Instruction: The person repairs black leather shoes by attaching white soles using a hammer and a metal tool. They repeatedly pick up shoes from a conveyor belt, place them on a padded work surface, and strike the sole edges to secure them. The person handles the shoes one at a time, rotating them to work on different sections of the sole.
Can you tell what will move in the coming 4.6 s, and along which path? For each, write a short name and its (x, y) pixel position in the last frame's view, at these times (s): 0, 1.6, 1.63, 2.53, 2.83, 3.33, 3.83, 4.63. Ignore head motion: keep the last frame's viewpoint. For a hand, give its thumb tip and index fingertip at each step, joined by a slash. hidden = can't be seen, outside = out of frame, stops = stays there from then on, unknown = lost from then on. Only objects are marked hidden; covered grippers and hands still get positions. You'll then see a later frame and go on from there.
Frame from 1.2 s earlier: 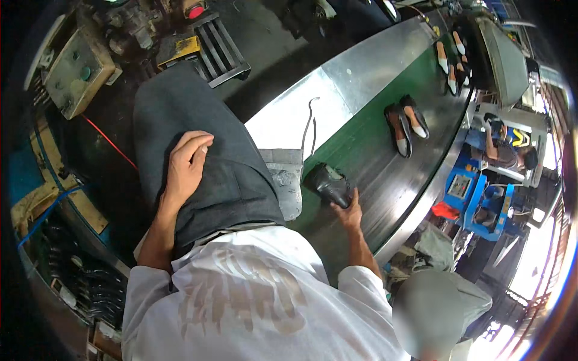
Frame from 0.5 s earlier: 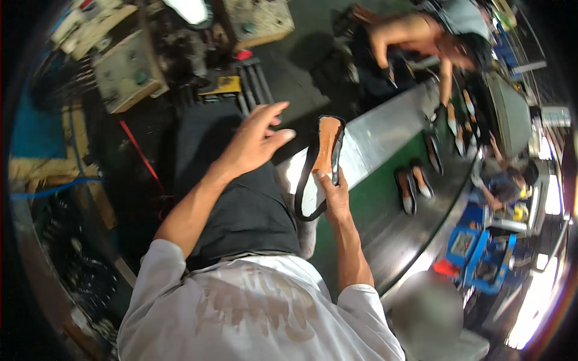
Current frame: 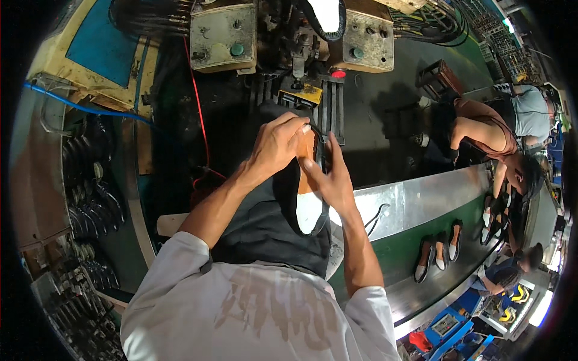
black shoe with tan and white insole: (309, 180) (367, 148) (375, 143) outside outside hidden hidden hidden
black shoe with all-white insole: (325, 16) (325, 16) (319, 3) (238, 129) (253, 146) (275, 140) (283, 156) (281, 163)
left hand: (303, 129)/(306, 120) (297, 15)/(281, 12) outside (219, 117)/(234, 112) (234, 131)/(241, 127) (265, 134)/(253, 118) (282, 123)/(268, 116) (293, 126)/(276, 115)
right hand: (307, 162)/(329, 138) (345, 197)/(358, 169) (353, 192)/(366, 163) (310, 16)/outside (297, 18)/outside outside outside (369, 212)/(387, 214)

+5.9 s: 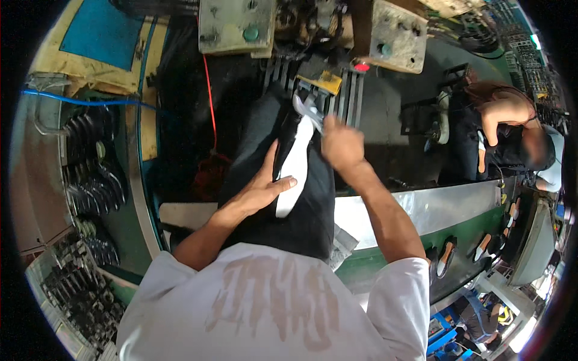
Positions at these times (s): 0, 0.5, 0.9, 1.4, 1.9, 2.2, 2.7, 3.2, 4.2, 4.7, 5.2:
black shoe with all-white insole: (294, 162) (280, 154) (306, 168) (307, 171) (304, 171) (303, 169) (301, 168) (302, 169) (305, 169) stops
metal lasting pliers with hammer head: (312, 115) (308, 182) (357, 156) (293, 192) (292, 171) (287, 186) (284, 177) (280, 175) (287, 179) stops
left hand: (296, 181)/(278, 144) (269, 194)/(272, 149) (274, 156)/(273, 134) (269, 180)/(274, 139) (271, 184)/(273, 141) (271, 181)/(270, 137) (271, 179)/(268, 137) (268, 180)/(268, 136) (268, 179)/(271, 136) (269, 185)/(277, 142) (268, 187)/(277, 149)
right hand: (330, 137)/(333, 126) (287, 204)/(304, 190) (355, 165)/(362, 159) (291, 207)/(289, 206) (289, 175)/(287, 182) (288, 197)/(291, 200) (282, 189)/(287, 198) (292, 195)/(296, 183) (284, 189)/(289, 202) (291, 202)/(297, 207) (290, 201)/(297, 208)

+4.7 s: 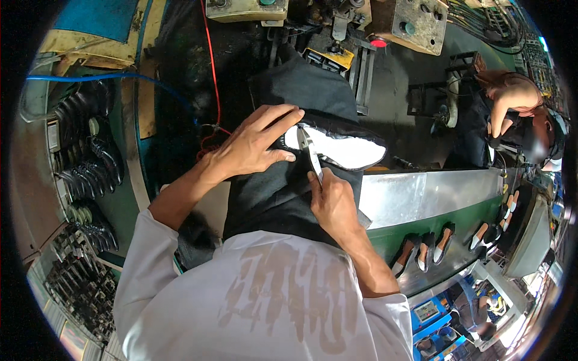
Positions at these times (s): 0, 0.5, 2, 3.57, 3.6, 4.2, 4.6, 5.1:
black shoe with all-white insole: (334, 147) (334, 147) (327, 144) (305, 139) (311, 141) (309, 147) (318, 149) (319, 148)
metal lasting pliers with hammer head: (312, 156) (312, 156) (305, 135) (351, 133) (371, 128) (346, 181) (358, 109) (436, 92)
left hand: (289, 160)/(301, 112) (287, 162)/(301, 120) (282, 153)/(281, 103) (278, 152)/(279, 102) (276, 151)/(278, 101) (307, 168)/(292, 136) (321, 170)/(299, 129) (322, 172)/(297, 133)
right hand: (312, 179)/(319, 185) (311, 178)/(318, 186) (306, 155)/(310, 161) (339, 147)/(348, 135) (350, 144)/(361, 132) (341, 197)/(347, 181) (365, 127)/(373, 123) (404, 96)/(406, 95)

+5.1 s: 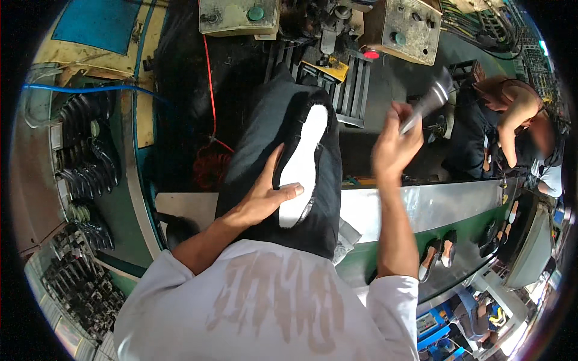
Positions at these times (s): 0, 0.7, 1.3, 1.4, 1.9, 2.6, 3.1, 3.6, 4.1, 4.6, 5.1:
black shoe with all-white insole: (303, 164) (303, 167) (294, 165) (296, 165) (300, 166) (305, 167) (299, 169) (159, 174) (112, 222) (106, 223) (106, 221)
metal lasting pliers with hammer head: (424, 106) (351, 145) (377, 128) (341, 141) (354, 142) (340, 98) (319, 150) (304, 172) (316, 164) hidden hidden
left hand: (303, 189)/(284, 148) (309, 194)/(286, 151) (283, 164)/(283, 148) (287, 164)/(286, 149) (290, 170)/(281, 149) (305, 180)/(285, 145) (306, 187)/(287, 143) (165, 179)/(163, 159) (131, 229)/(117, 215) (122, 227)/(114, 217) (255, 149)/(250, 144)
right hand: (391, 111)/(392, 110) (338, 156)/(351, 143) (364, 140)/(367, 136) (345, 159)/(352, 154) (355, 149)/(359, 140) (345, 122)/(353, 110) (346, 164)/(351, 155) (336, 162)/(337, 156) (353, 147)/(354, 146) (371, 171)/(387, 156) (345, 173)/(354, 166)

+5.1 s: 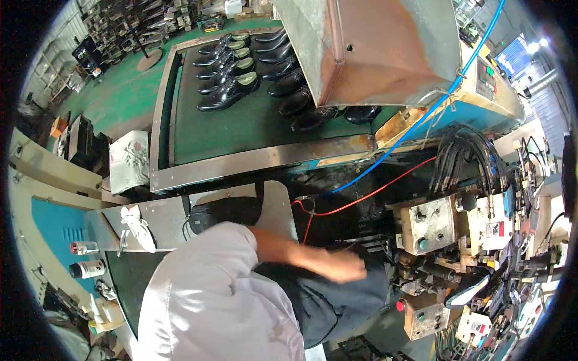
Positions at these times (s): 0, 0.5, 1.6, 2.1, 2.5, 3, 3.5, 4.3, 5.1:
black shoe with tan and white insole: (468, 287) (468, 287) (468, 287) (451, 284) (303, 188) (155, 192) (134, 227) hidden hidden
left hand: (351, 278)/(353, 274) (329, 322)/(332, 316) (459, 273)/(458, 264) (450, 285)/(456, 264) (292, 205)/(296, 165) (156, 196)/(142, 183) (137, 230)/(124, 222) (224, 210)/(223, 204) (244, 190)/(242, 187)
right hand: (325, 326)/(329, 328) (368, 306)/(367, 303) (352, 312)/(352, 308) (360, 311)/(360, 306) (360, 298)/(359, 294) (364, 288)/(362, 285) (360, 287)/(355, 288) (361, 297)/(356, 295) (358, 300)/(355, 298)

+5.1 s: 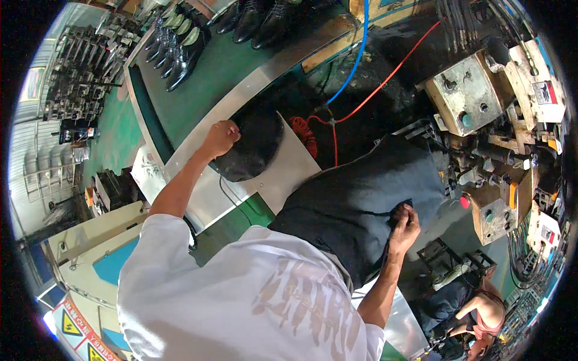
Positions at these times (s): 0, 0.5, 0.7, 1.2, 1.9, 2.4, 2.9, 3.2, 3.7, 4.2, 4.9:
dark leather shoe with tan and white insole: (315, 315) (315, 315) (315, 315) (315, 315) (398, 298) (403, 247) (400, 245) (397, 243) (436, 252) (545, 195) (541, 179)
left hand: (237, 137)/(235, 135) (249, 117)/(249, 112) (359, 127)/(365, 120) (399, 256)/(403, 259) (424, 299)/(442, 295) (433, 227)/(446, 224) (433, 231)/(437, 232) (427, 231)/(434, 218) (446, 219)/(448, 206) (422, 192)/(431, 182) (419, 173)/(427, 162)
right hand: (406, 210)/(404, 207) (412, 229)/(415, 223) (409, 277)/(417, 274) (263, 301)/(275, 313) (397, 298)/(386, 289) (434, 242)/(437, 235) (428, 248)/(431, 236) (421, 242)/(423, 233) (391, 267)/(419, 259) (521, 198)/(539, 195) (512, 176)/(533, 171)

